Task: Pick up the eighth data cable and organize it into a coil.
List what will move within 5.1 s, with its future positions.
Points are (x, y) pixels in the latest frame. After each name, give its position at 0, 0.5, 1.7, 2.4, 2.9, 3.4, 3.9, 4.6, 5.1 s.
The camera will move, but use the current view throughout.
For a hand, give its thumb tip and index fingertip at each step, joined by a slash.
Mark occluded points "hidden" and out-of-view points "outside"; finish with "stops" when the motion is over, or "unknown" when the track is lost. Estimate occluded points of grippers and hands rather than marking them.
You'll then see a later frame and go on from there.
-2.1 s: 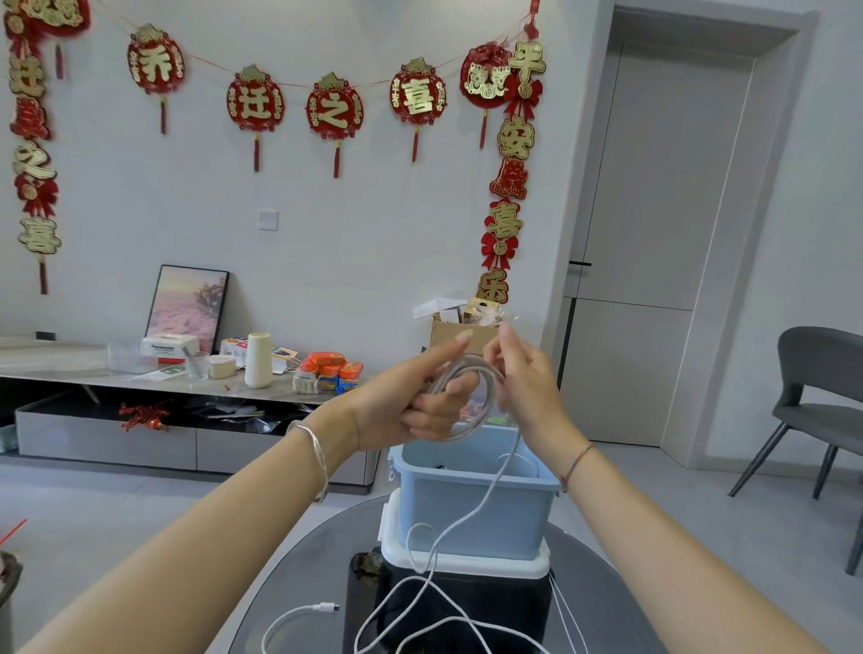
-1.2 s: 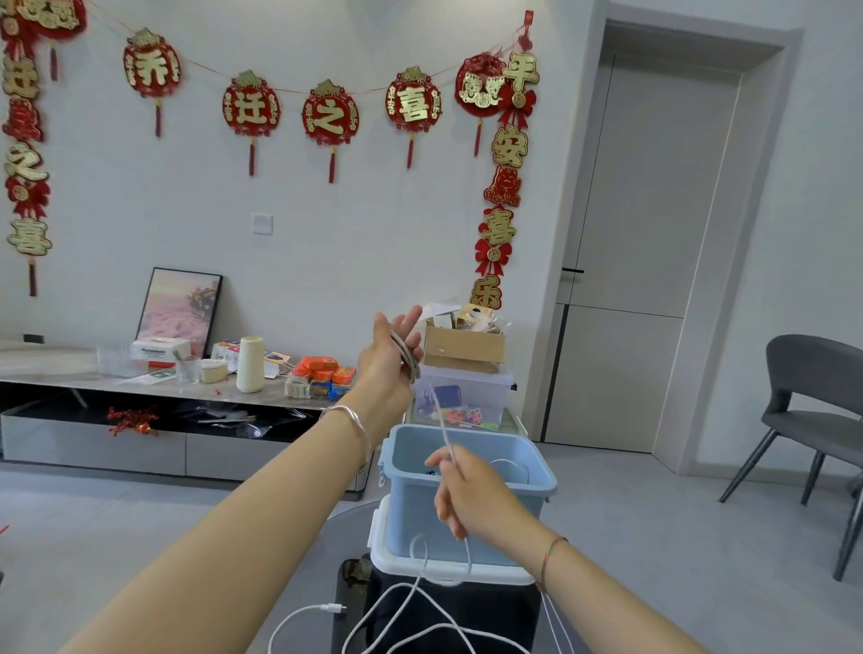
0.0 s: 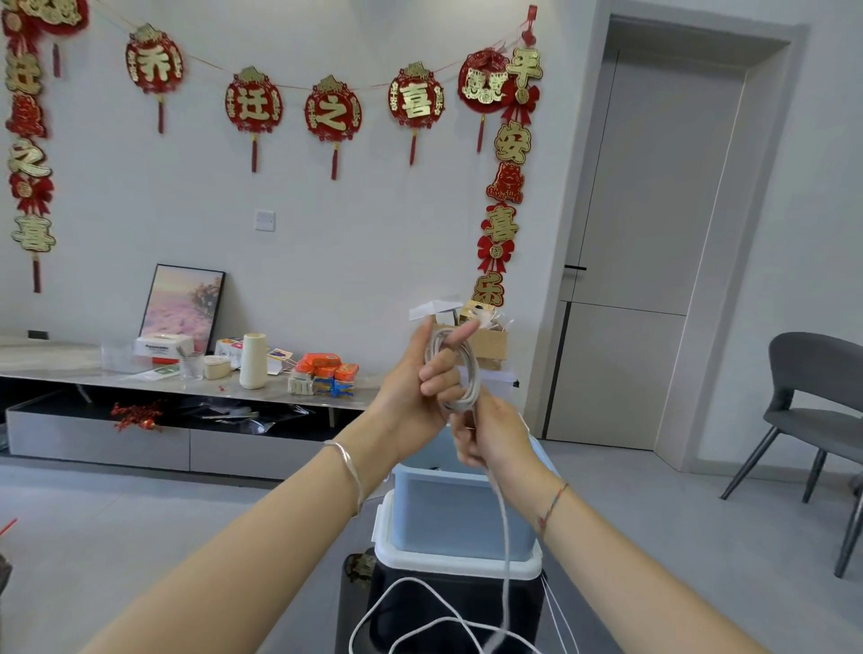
white data cable: (454, 371) (414, 364) (408, 377) (462, 459) (450, 492) (408, 580) (447, 602) (460, 653) outside
left hand: (432, 317)/(481, 322) (418, 320)/(436, 333) (384, 316)/(427, 326) (481, 412)/(481, 492) (429, 434)/(433, 472) (384, 511)/(421, 522) (444, 560)/(471, 609) (458, 585)/outside (482, 601)/(508, 644)
right hand: (467, 381)/(457, 419) (417, 474)/(405, 481) (428, 454)/(406, 446) (507, 410)/(512, 409) (484, 492)/(480, 474) outside (443, 633)/(443, 618) (485, 598)/(471, 612) (477, 612)/(472, 602)

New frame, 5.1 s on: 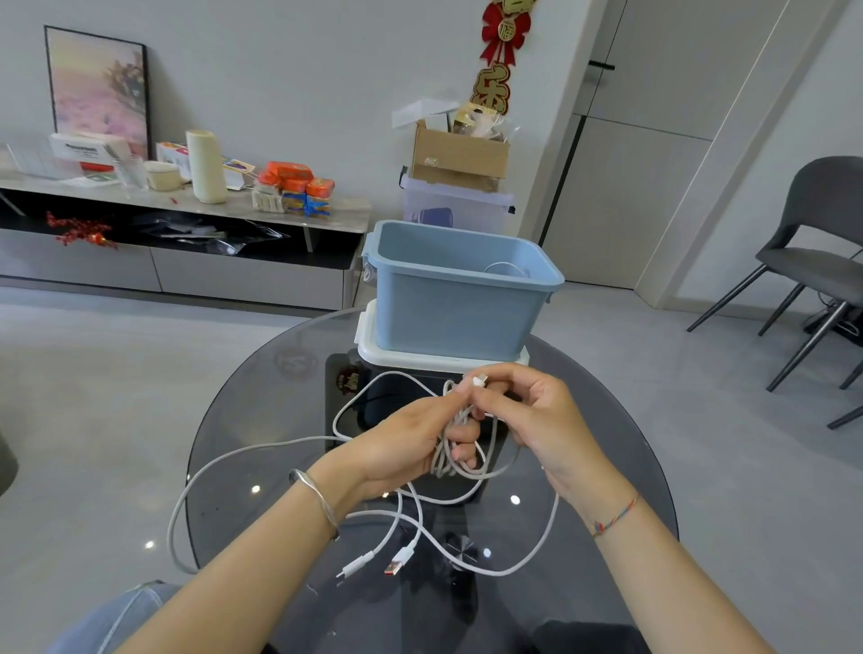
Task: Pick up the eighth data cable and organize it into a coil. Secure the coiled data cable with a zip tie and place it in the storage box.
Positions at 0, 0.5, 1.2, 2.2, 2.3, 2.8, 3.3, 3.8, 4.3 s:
white data cable: (462, 434) (473, 450) (475, 455) (500, 421) (498, 424) (503, 423) (503, 431) (504, 435) (507, 442)
white zip tie: (563, 432) (563, 432) (563, 432) (563, 432) (563, 432) (563, 432) (564, 413) (564, 415) (584, 431)
left hand: (477, 378)/(501, 418) (490, 394)/(478, 436) (482, 390)/(464, 444) (502, 375)/(496, 385) (498, 379)/(492, 389) (493, 381)/(488, 393) (493, 388)/(487, 400) (496, 391)/(490, 403) (500, 398)/(494, 410)
right hand: (470, 389)/(464, 381) (493, 368)/(464, 400) (484, 371)/(456, 390) (523, 370)/(517, 381) (516, 377)/(510, 386) (568, 430)/(564, 433) (573, 452)/(560, 447) (606, 494)/(586, 483) (601, 462)/(595, 453)

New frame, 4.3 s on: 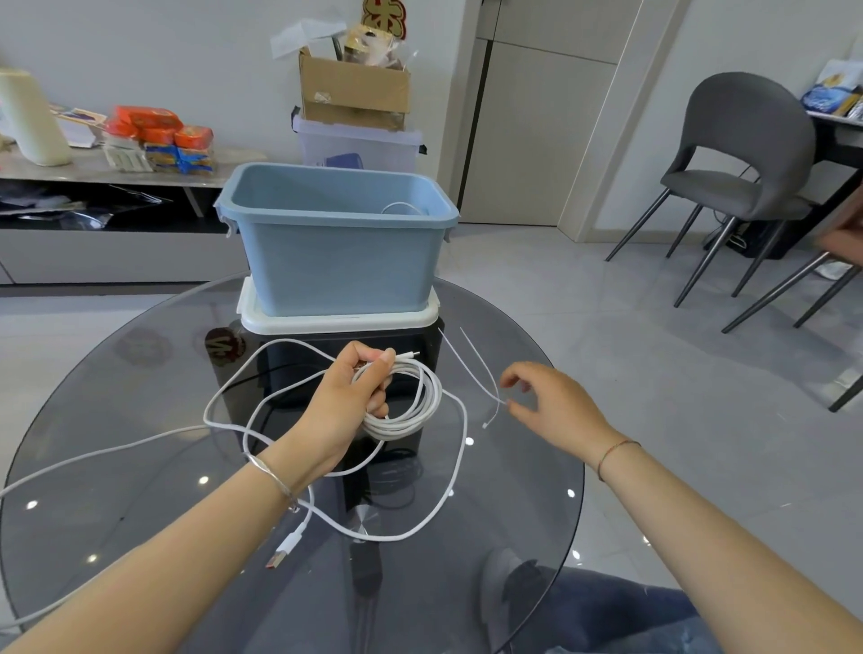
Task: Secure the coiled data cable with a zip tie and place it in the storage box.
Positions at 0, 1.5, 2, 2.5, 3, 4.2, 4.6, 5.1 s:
white data cable: (403, 398) (376, 388) (357, 399) (357, 400) (357, 407) (331, 350) (344, 356) (329, 369)
white zip tie: (473, 373) (442, 325) (402, 329) (417, 336) (369, 403) (312, 382) (329, 366) (339, 356)
left hand: (391, 352)/(385, 365) (372, 335)/(362, 351) (362, 343)/(349, 360) (362, 346)/(345, 365) (366, 357)/(358, 369) (327, 316)/(325, 327) (342, 326)/(336, 338) (334, 324)/(325, 334)
right hand: (510, 400)/(504, 392) (463, 294)/(462, 289) (418, 281)/(416, 276) (445, 293)/(442, 293) (365, 325)/(363, 325) (298, 403)/(296, 404) (327, 403)/(315, 420) (346, 332)/(352, 331)

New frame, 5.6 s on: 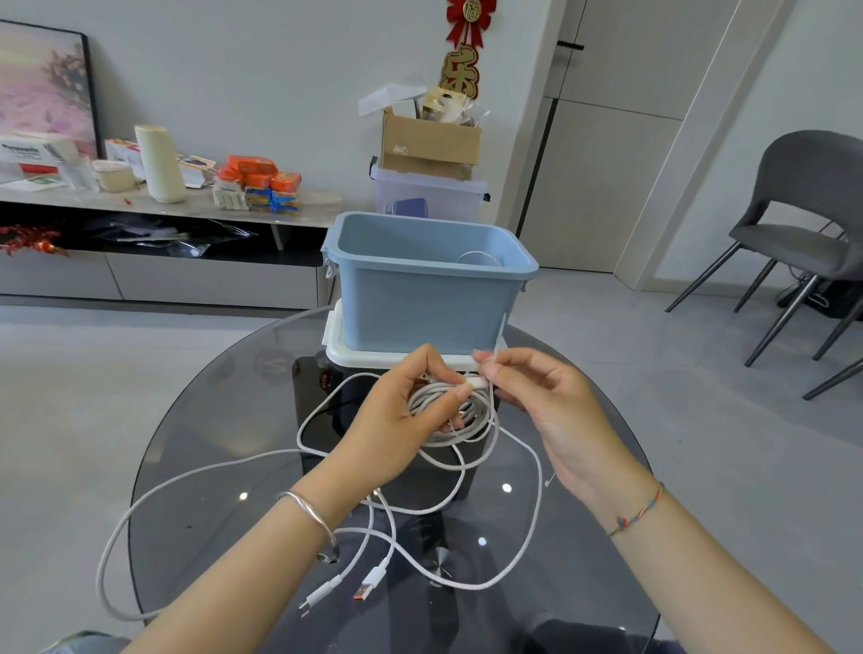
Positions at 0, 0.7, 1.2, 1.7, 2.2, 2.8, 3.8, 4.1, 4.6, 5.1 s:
white data cable: (456, 418) (455, 422) (453, 423) (440, 402) (443, 398) (445, 403) (448, 403) (447, 403) (448, 424) (446, 449)
white zip tie: (488, 391) (478, 357) (481, 358) (473, 344) (461, 344) (464, 347) (469, 342) (464, 345) (481, 373) (480, 380)
left hand: (468, 386)/(453, 392) (462, 380)/(452, 388) (468, 378)/(467, 392) (439, 344)/(430, 372) (449, 350)/(448, 374) (450, 354)/(448, 377) (452, 357)/(449, 379) (460, 365)/(455, 383) (469, 383)/(462, 397) (457, 390)/(456, 404)
right hand: (484, 365)/(483, 364) (472, 362)/(472, 360) (475, 352)/(476, 348) (478, 347)/(475, 371) (462, 350)/(466, 378) (465, 352)/(463, 375) (474, 347)/(473, 375) (467, 346)/(460, 371) (468, 360)/(459, 363) (476, 358)/(473, 362)

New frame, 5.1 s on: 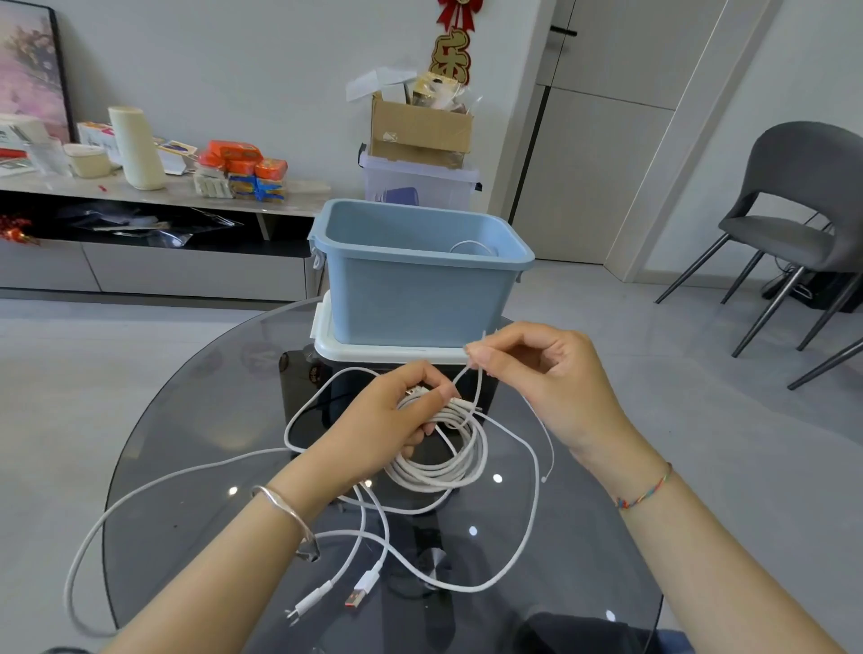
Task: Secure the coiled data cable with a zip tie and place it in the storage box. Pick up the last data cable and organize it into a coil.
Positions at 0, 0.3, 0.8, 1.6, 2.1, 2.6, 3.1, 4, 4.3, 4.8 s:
white data cable: (441, 448) (439, 445) (436, 449) (448, 453) (440, 455) (430, 391) (432, 210) (380, 262) hidden hidden
white zip tie: (476, 375) (471, 380) (463, 387) (464, 387) (477, 374) (452, 305) (416, 139) hidden hidden hidden
left hand: (452, 385)/(451, 400) (444, 385)/(450, 402) (440, 386)/(445, 409) (466, 400)/(458, 412) (461, 408)/(449, 416) (448, 336)/(440, 357) (418, 156)/(418, 183) (398, 234)/(396, 241) (407, 230)/(405, 222) (394, 398)/(395, 372)
right hand: (472, 352)/(470, 356) (469, 362)/(468, 366) (465, 362)/(473, 379) (473, 351)/(481, 373) (528, 301)/(525, 323) (507, 263)/(510, 270) (446, 183)/(450, 178) (437, 212)/(438, 215) (467, 221)/(464, 216) (428, 418)/(426, 411)

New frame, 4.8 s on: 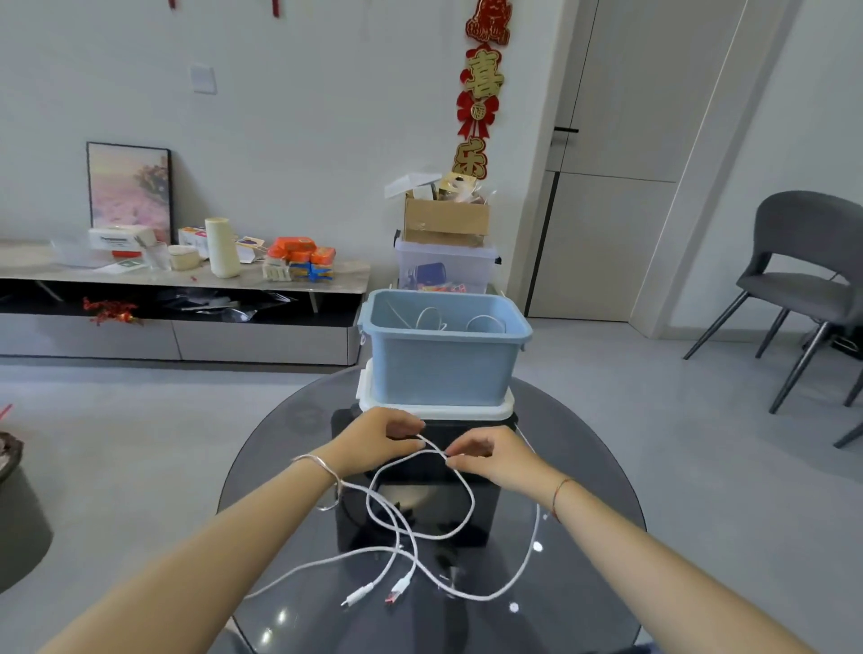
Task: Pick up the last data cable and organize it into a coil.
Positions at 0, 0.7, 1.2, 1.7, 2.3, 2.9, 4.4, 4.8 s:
white data cable: (409, 529) (399, 505) (398, 509) (375, 508) (424, 327) (371, 260) (366, 282) (363, 186)
left hand: (420, 447)/(422, 427) (406, 564)/(389, 565) (411, 588)/(392, 589) (374, 438)/(377, 452) (383, 125)/(425, 124) (349, 66)/(398, 92) (360, 153)/(384, 163) (385, 156)/(402, 220)
right hand: (446, 462)/(445, 457) (408, 577)/(409, 572) (429, 556)/(430, 553) (410, 438)/(392, 422) (395, 168)/(373, 168) (351, 249)/(327, 244) (355, 275)/(338, 290) (385, 139)/(407, 172)

